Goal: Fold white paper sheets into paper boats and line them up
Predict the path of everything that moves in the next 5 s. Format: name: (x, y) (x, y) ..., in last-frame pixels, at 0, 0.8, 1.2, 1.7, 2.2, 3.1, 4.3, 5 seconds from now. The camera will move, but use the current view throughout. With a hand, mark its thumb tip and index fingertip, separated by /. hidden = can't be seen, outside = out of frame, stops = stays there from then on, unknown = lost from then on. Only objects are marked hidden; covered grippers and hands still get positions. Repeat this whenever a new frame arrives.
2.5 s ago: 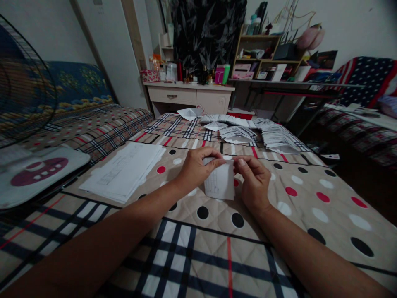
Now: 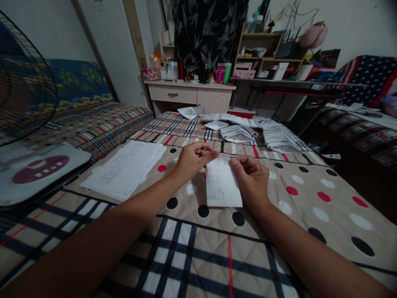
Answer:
folded white paper sheet: (223, 183) (222, 179) (224, 175) (218, 182) (222, 163) (205, 153) (214, 164) (216, 173)
left hand: (221, 156)/(213, 154) (224, 161)/(221, 170) (228, 177)/(224, 171) (219, 155)/(213, 167) (225, 170)/(220, 164) (221, 155)/(217, 160) (211, 153)/(213, 154) (215, 159)/(218, 156)
right hand: (231, 160)/(232, 163) (234, 158)/(236, 161) (238, 157)/(239, 160) (231, 160)/(232, 164) (240, 156)/(241, 160) (220, 166)/(223, 173) (233, 159)/(234, 161) (229, 161)/(228, 165)

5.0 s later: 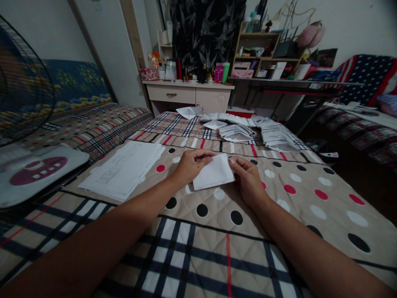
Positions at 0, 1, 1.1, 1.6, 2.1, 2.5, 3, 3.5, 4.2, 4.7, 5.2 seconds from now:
folded white paper sheet: (214, 172) (221, 168) (222, 164) (220, 165) (221, 169) (220, 169) (220, 167) stops
left hand: (213, 158)/(217, 156) (221, 170)/(219, 158) (218, 167)/(216, 162) (207, 168)/(210, 172) (209, 180)/(218, 185) (211, 181)/(218, 185) (217, 186)/(217, 186) (213, 175)/(205, 178) (212, 173)/(204, 176) (212, 175)/(205, 174) (214, 175)/(216, 176)
right hand: (227, 160)/(226, 165) (232, 159)/(234, 161) (237, 156)/(239, 159) (237, 159)/(242, 160) (236, 168)/(235, 165) (231, 177)/(234, 175) stops

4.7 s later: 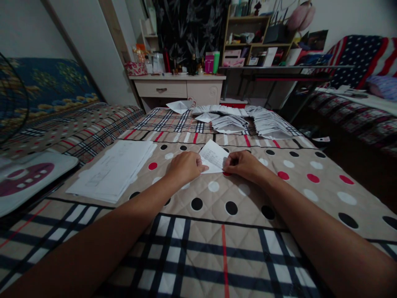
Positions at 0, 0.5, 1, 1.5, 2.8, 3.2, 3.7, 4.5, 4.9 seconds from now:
folded white paper sheet: (213, 158) (214, 157) (214, 155) (213, 158) (216, 156) (212, 159) (211, 166) (206, 163) (205, 162)
left hand: (206, 168)/(199, 168) (208, 168)/(210, 169) (215, 169)/(210, 168) (203, 173)/(204, 169) (200, 161)/(206, 165) (192, 158)/(199, 162) (196, 169)/(197, 171) (207, 175)/(200, 168) (203, 175)/(202, 170)
right hand: (226, 170)/(227, 170) (225, 170)/(227, 170) (219, 166)/(226, 166) (223, 172)/(227, 167) unknown

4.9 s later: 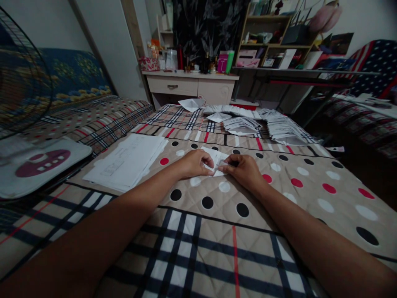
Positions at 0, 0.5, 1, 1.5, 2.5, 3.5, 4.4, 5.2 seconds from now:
left hand: (213, 175)/(213, 169) (211, 175)/(213, 169) (209, 174)/(212, 167) (210, 175)/(215, 163) (210, 176)/(212, 163) (210, 173)/(216, 157) stops

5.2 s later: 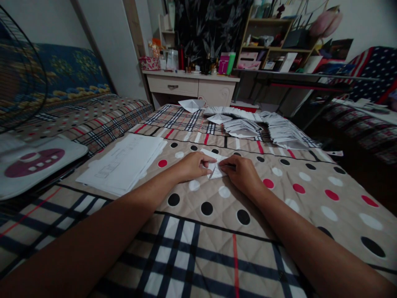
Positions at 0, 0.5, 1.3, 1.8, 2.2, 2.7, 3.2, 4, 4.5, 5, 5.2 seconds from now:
folded white paper sheet: (216, 164) (215, 164) (215, 165) (215, 164) (215, 164) (215, 164) (215, 164) (219, 166) (219, 159) (221, 155) (222, 155)
left hand: (211, 172)/(217, 162) (221, 171)/(217, 161) (210, 178)/(220, 164) (209, 177)/(219, 170) (209, 176)/(218, 170) (212, 176)/(218, 170) (214, 180)/(219, 170) (219, 169)/(213, 164) (216, 158)/(199, 135) (220, 152)/(212, 146) (216, 147)/(211, 149)
right hand: (225, 167)/(218, 165) (225, 167)/(219, 165) (225, 167)/(219, 164) (220, 172)/(218, 165) (215, 173)/(220, 164) (208, 178)/(220, 163) (223, 170)/(227, 158) (226, 169)/(230, 161) (227, 160)/(234, 160) (227, 156)/(228, 151) (225, 158)/(227, 153)

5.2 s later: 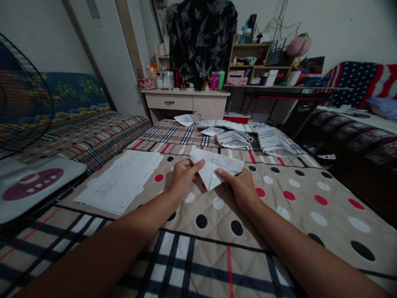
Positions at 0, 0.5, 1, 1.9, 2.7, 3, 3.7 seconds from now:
folded white paper sheet: (213, 167) (212, 169) (206, 166) (214, 160) (212, 174) (208, 177) (209, 177)
left hand: (207, 160)/(203, 162) (219, 173)/(214, 165) (214, 169)/(208, 161) (221, 176)/(216, 184) (209, 167)/(204, 169) (200, 171)/(196, 169) (205, 172)/(205, 164)
right hand: (216, 170)/(218, 165) (216, 170)/(218, 167) (227, 162)/(224, 175) (219, 166)/(221, 183) (224, 168)/(228, 177) (226, 177)/(233, 180) (214, 178)/(218, 164)

